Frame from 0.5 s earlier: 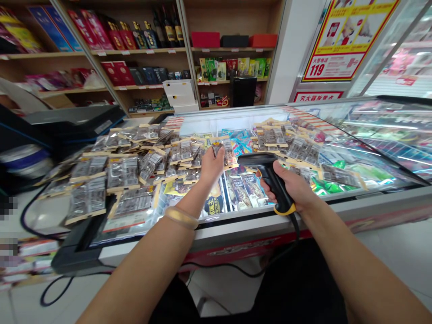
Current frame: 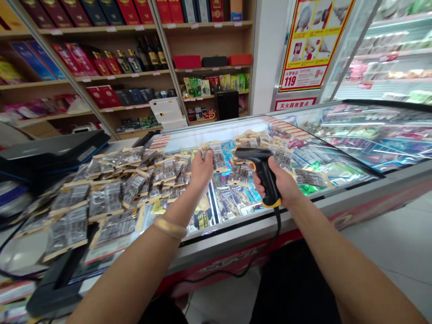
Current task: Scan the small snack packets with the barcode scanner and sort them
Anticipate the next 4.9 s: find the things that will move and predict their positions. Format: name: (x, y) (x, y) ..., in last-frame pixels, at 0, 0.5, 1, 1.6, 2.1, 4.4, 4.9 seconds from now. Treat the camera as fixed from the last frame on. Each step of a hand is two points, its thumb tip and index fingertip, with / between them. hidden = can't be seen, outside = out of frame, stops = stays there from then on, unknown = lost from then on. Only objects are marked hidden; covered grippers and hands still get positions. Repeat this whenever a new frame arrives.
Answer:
black and yellow barcode scanner: (263, 172) (287, 155) (272, 153) (161, 217) (159, 221) (288, 153) (292, 157)
clear snack packet with tan ends: (67, 230) (67, 230) (67, 230) (54, 229) (73, 229) hidden (261, 143)
right hand: (265, 153)/(249, 167) (300, 133)/(275, 148) (279, 131)/(258, 149) (153, 203)/(153, 216) (148, 202)/(146, 220) (300, 135)/(275, 150) (305, 139)/(281, 153)

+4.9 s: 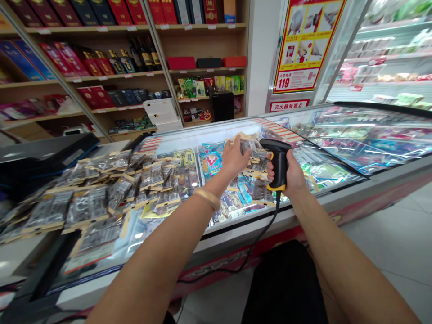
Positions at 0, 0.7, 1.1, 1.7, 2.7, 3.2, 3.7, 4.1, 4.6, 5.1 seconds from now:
black and yellow barcode scanner: (279, 161) (190, 199) (162, 224) (171, 219) (196, 201) (192, 205) (228, 179) (284, 173) (280, 176) (245, 183)
clear snack packet with tan ends: (100, 236) (100, 236) (106, 237) (104, 236) (149, 181) (147, 184) (173, 163) (236, 162) (244, 182) hidden
left hand: (249, 152)/(241, 139) (113, 207)/(108, 193) (110, 245)/(116, 219) (119, 247)/(116, 225) (150, 178)/(152, 173) (150, 179)/(154, 175) (172, 158)/(171, 153) (236, 161)/(226, 146) (242, 175)/(232, 154) (169, 193)/(157, 172)
right hand: (291, 144)/(269, 157) (188, 182)/(182, 196) (151, 206)/(148, 223) (166, 196)/(154, 217) (189, 185)/(185, 198) (184, 192)/(183, 203) (231, 160)/(216, 174) (293, 157)/(271, 167) (288, 161)/(270, 172) (252, 169)/(234, 179)

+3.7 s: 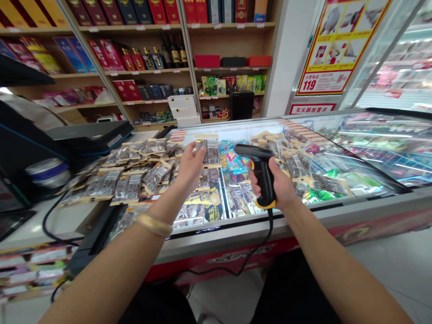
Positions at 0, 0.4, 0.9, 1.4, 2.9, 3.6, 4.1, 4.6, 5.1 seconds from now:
black and yellow barcode scanner: (262, 171) (319, 171) (315, 175) (283, 176) (246, 183) (253, 188) (254, 185) (298, 148) (298, 147)
clear snack packet with tan ends: (209, 151) (267, 157) (273, 177) hidden hidden hidden hidden hidden hidden
clear snack packet with tan ends: (128, 219) (128, 219) (128, 219) (128, 219) (188, 164) (216, 161) (216, 160) (268, 142) hidden
left hand: (206, 147)/(204, 143) (264, 156)/(255, 141) (269, 171)/(260, 150) (202, 179)/(193, 158) (189, 166)/(188, 161) (214, 162)/(215, 159) (212, 160)/(212, 156) (268, 145)/(261, 135) (253, 149)/(248, 138)
right hand: (268, 153)/(248, 166) (332, 156)/(304, 165) (327, 159)/(301, 169) (295, 161)/(268, 172) (249, 169)/(234, 180) (255, 171)/(240, 184) (257, 170)/(242, 181) (312, 130)/(288, 145) (312, 129)/(287, 143)

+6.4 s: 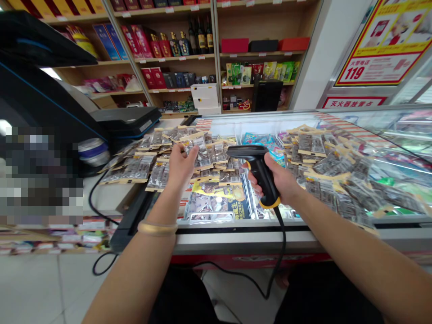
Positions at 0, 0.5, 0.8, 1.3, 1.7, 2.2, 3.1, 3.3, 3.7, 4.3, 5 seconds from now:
black and yellow barcode scanner: (259, 170) (255, 178) (256, 177) (257, 180) (269, 168) (378, 151) (284, 151) (266, 160) (259, 172) (263, 171) (302, 174)
clear snack packet with tan ends: (196, 147) (204, 155) (211, 157) (213, 156) (224, 150) (317, 132) hidden hidden hidden hidden hidden
clear snack packet with tan ends: hidden hidden hidden hidden hidden hidden hidden hidden (215, 151) (217, 146) (250, 142)
left hand: (198, 147)/(190, 146) (201, 149)/(195, 150) (207, 149)/(201, 151) (211, 149)/(204, 151) (221, 144)/(215, 143) (309, 126)/(310, 118) (214, 142)/(208, 136) (216, 148)/(207, 146) (224, 154)/(207, 149) (221, 153)/(207, 133) (245, 148)/(245, 144)
right hand: (260, 149)/(242, 166) (251, 160)/(237, 176) (254, 165)/(240, 178) (253, 163)/(242, 180) (272, 145)/(254, 166) (413, 127)/(357, 143) (292, 128)/(268, 144) (269, 139)/(252, 156) (256, 152)/(242, 169) (262, 149)/(245, 166) (314, 157)/(285, 169)

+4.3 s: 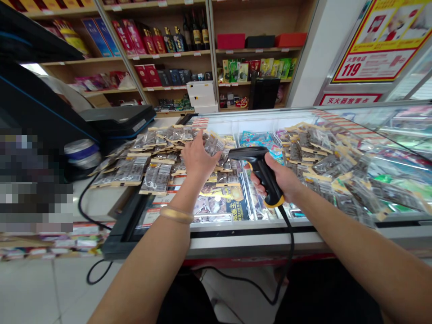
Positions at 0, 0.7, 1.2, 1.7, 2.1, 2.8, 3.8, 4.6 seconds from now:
black and yellow barcode scanner: (262, 171) (301, 174) (296, 178) (295, 178) (315, 166) (384, 154) (261, 164) (286, 164)
clear snack packet with tan ends: (213, 146) (248, 142) (243, 144) (244, 145) (254, 136) (326, 139) hidden hidden
clear snack packet with tan ends: hidden hidden hidden hidden hidden hidden (218, 155) (234, 145)
left hand: (218, 152)/(203, 132) (243, 148)/(243, 144) (244, 157)/(242, 150) (243, 157)/(243, 151) (254, 142)/(247, 130) (320, 140)/(317, 126) (225, 156)/(210, 153) (225, 138)/(226, 143)
right hand: (260, 148)/(243, 166) (314, 156)/(284, 168) (300, 157)/(276, 172) (299, 158)/(278, 176) (332, 142)/(296, 160) (416, 132)/(367, 148) (263, 141)/(245, 158) (292, 142)/(272, 162)

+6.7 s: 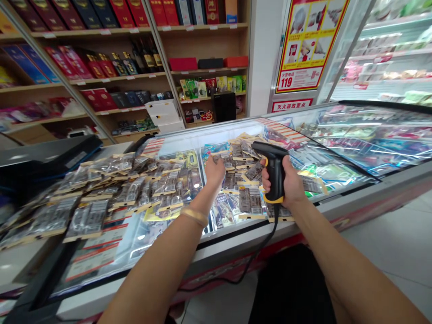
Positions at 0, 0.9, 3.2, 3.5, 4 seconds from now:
black and yellow barcode scanner: (275, 167) (266, 164) (201, 193) (202, 189) (269, 161)
clear snack packet with tan ends: hidden hidden hidden (171, 171) (219, 148)
right hand: (285, 152)/(265, 164) (274, 146)/(254, 160) (194, 175)/(192, 191) (198, 168)/(193, 188) (276, 141)/(257, 158)

